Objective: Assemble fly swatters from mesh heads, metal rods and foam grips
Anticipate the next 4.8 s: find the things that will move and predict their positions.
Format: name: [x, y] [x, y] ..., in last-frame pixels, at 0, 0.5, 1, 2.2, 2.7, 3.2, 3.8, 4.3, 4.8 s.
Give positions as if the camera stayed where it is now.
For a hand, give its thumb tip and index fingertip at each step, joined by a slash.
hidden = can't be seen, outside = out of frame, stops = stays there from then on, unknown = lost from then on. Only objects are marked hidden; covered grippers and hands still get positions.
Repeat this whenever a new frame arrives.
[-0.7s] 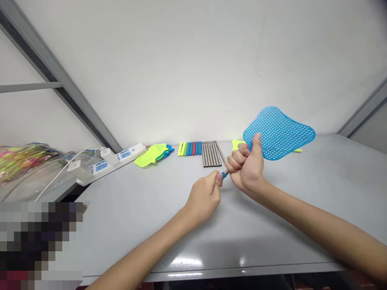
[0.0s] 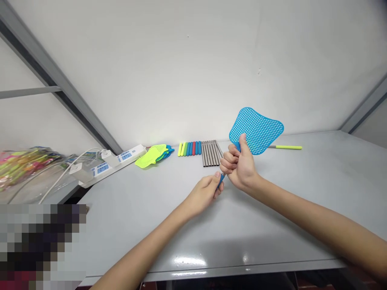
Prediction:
blue fly swatter with metal rod and foam grip: [238, 151] [240, 151] [236, 156] [239, 157] [240, 151] [236, 153] [237, 155] [237, 156] [233, 159]
left hand: [221, 174]/[222, 191] [218, 180]/[216, 189] [222, 182]/[221, 197] [224, 179]/[224, 195] [227, 177]/[229, 192] [214, 176]/[214, 184] [220, 182]/[218, 195] [218, 180]/[216, 192] [221, 182]/[219, 198]
right hand: [248, 133]/[239, 156] [254, 139]/[241, 159] [244, 141]/[239, 161] [242, 146]/[240, 163] [245, 136]/[241, 156] [238, 135]/[237, 154] [238, 136]/[235, 158] [237, 138]/[234, 160] [225, 147]/[230, 161]

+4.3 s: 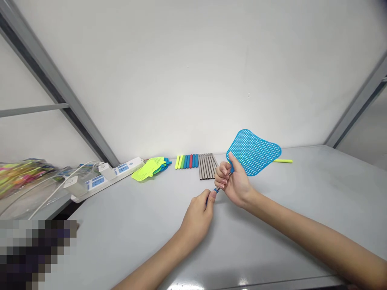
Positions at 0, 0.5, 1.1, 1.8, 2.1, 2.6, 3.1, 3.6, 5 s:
blue fly swatter with metal rod and foam grip: [232, 170] [228, 173] [229, 173] [233, 172] [237, 166] [235, 178] [235, 173] [230, 170] [213, 188]
left hand: [215, 193]/[212, 206] [217, 196]/[216, 213] [218, 197]/[216, 213] [221, 199]/[216, 215] [222, 193]/[226, 217] [222, 198]/[218, 215] [222, 195]/[220, 211] [222, 195]/[230, 200] [229, 211]/[229, 207]
right hand: [231, 154]/[229, 174] [220, 162]/[226, 175] [219, 166]/[225, 175] [225, 160]/[235, 177] [229, 151]/[237, 172] [229, 171]/[234, 180] [228, 166]/[235, 177] [224, 156]/[226, 172] [224, 164]/[206, 177]

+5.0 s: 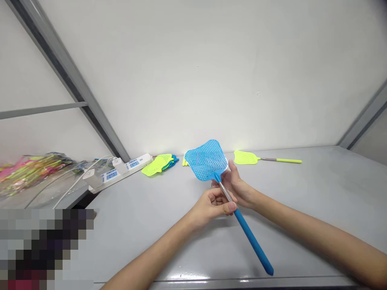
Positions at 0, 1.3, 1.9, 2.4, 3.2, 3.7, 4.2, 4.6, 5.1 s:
blue fly swatter with metal rod and foam grip: [221, 184] [194, 175] [202, 181] [209, 185] stops
left hand: [237, 205]/[237, 203] [196, 173]/[204, 173] [200, 175]/[204, 187] [211, 182]/[212, 196] [211, 183]/[215, 200] [209, 183]/[211, 200] [210, 183]/[209, 198] [210, 181]/[212, 198] [210, 180]/[213, 199]
right hand: [232, 161]/[214, 173] [219, 177]/[208, 172] [219, 178]/[212, 177] [215, 183]/[214, 197] [215, 187]/[219, 197] [215, 187]/[221, 195] [215, 186]/[222, 194] [215, 184]/[221, 196] [215, 183]/[219, 202]

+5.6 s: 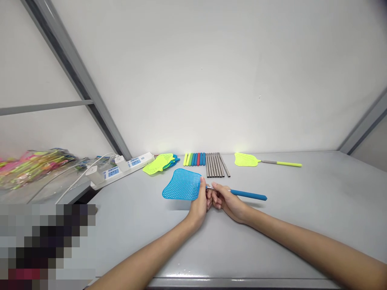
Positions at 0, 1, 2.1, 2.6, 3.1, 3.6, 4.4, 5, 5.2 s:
left hand: [205, 178]/[209, 200] [208, 180]/[214, 200] [212, 180]/[209, 198] [212, 178]/[209, 196] [208, 179]/[208, 197] [203, 177]/[211, 195] [210, 181]/[213, 196] stops
right hand: [214, 183]/[218, 203] [216, 184]/[219, 201] [216, 183]/[225, 193] [219, 182]/[227, 191] [219, 184]/[224, 194] [217, 184]/[218, 195] stops

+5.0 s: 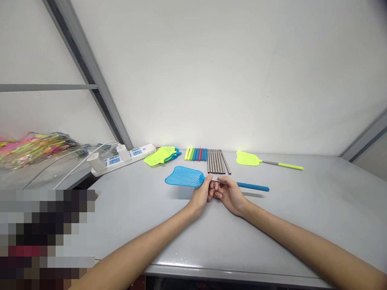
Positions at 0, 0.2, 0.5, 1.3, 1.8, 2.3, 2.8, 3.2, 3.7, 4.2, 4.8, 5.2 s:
right hand: [219, 177]/[221, 190] [219, 177]/[221, 190] [219, 178]/[222, 190] [220, 178]/[222, 190] [219, 179]/[221, 189] [220, 176]/[220, 191] [218, 178]/[221, 191] [218, 178]/[221, 190] [218, 179]/[220, 190] [217, 178]/[220, 189] [218, 178]/[225, 187] [220, 178]/[228, 187]

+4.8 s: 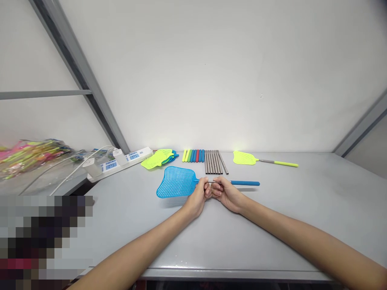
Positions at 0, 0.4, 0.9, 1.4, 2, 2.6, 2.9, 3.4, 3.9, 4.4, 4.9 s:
blue fly swatter with metal rod and foam grip: [202, 181] [202, 181] [201, 181] [199, 182] [199, 181] [199, 181] [199, 182] [199, 181] [197, 180] [195, 183] [194, 185]
left hand: [209, 178]/[206, 190] [209, 178]/[206, 189] [208, 178]/[206, 191] [211, 177]/[213, 192] [211, 176]/[213, 191] [208, 177]/[208, 194] [207, 177]/[208, 194] [206, 176]/[207, 191] [199, 175]/[205, 188] [213, 178]/[211, 195] [209, 181]/[211, 196]

